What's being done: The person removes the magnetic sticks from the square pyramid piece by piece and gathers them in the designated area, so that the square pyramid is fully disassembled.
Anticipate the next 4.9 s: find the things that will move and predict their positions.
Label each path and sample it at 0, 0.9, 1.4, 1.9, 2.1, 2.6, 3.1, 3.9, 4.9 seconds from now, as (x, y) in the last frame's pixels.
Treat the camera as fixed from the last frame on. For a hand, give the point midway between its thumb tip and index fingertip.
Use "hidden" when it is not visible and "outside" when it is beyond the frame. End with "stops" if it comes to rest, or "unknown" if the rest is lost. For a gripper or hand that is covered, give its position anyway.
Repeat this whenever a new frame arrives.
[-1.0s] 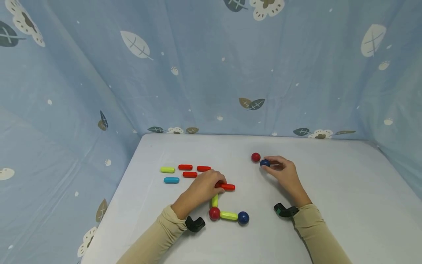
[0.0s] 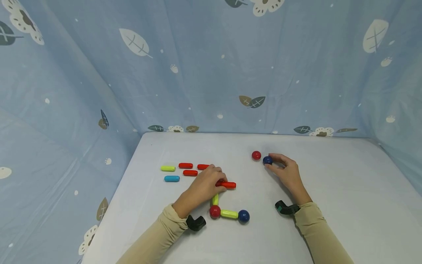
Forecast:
red magnetic stick: (229, 185) (227, 176) (226, 178) (224, 187) (223, 188) (201, 181) stops
red magnetic ball: hidden (232, 184) (233, 184) (236, 188) (237, 188) (238, 185) (238, 185) (238, 185) (240, 182)
yellow-green magnetic stick: (216, 199) (226, 196) (227, 196) (231, 199) (231, 199) (232, 197) (232, 197) (232, 196) (233, 200)
red magnetic ball: (215, 211) (220, 208) (220, 209) (223, 211) (223, 211) (224, 209) (224, 209) (224, 209) (226, 214)
yellow-green magnetic stick: (229, 214) (232, 218) (232, 218) (235, 223) (234, 223) (235, 220) (235, 220) (235, 220) (239, 225)
blue magnetic ball: (243, 216) (245, 228) (245, 229) (247, 235) (246, 235) (246, 232) (246, 232) (246, 232) (252, 235)
left hand: (225, 188) (228, 180) (228, 183) (228, 191) (224, 191) (204, 185) (204, 184) (230, 199) (232, 205)
right hand: (267, 161) (246, 173) (232, 187) (233, 191) (234, 190) (235, 188) (235, 188) (235, 188) (237, 185)

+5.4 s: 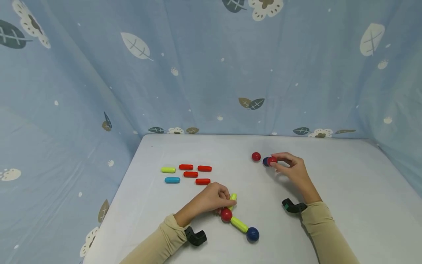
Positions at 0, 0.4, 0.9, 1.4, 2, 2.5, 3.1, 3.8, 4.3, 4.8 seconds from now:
yellow-green magnetic stick: (232, 201) (232, 201) (232, 201) (233, 191) (227, 190) (219, 176) stops
red magnetic ball: (226, 215) (226, 215) (226, 215) (236, 199) (239, 192) stops
yellow-green magnetic stick: (239, 224) (239, 224) (239, 224) (242, 212) (241, 207) (244, 203) (244, 203) (242, 204) (236, 202) (234, 201)
blue magnetic ball: (253, 234) (253, 234) (253, 234) (250, 226) (245, 221) (248, 218) (248, 218) (243, 217) (232, 217) (229, 215)
left hand: (231, 206) (232, 206) (231, 207) (234, 197) (230, 194) (222, 179) (220, 180) (238, 199) (234, 207) (233, 206)
right hand: (271, 162) (280, 162) (279, 162) (275, 158) (234, 194) stops

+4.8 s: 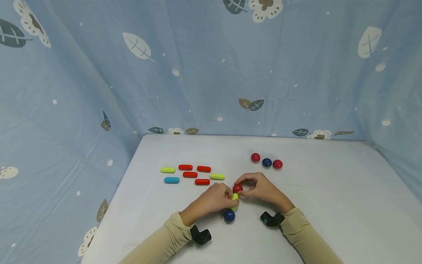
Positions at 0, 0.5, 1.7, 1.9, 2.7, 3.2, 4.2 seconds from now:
red magnetic ball: (237, 189) (270, 163) (287, 164) stops
yellow-green magnetic stick: (234, 202) (234, 205) (233, 204) (233, 201) (229, 192) (229, 192) (180, 191)
blue magnetic ball: (229, 216) (228, 219) (229, 218) (233, 217) (241, 191) (241, 191) (242, 187)
left hand: (232, 207) (231, 210) (230, 208) (231, 206) (232, 195) (234, 196) (183, 195)
right hand: (235, 191) (270, 164) (289, 162) (291, 159) (241, 191) (238, 193) (239, 189)

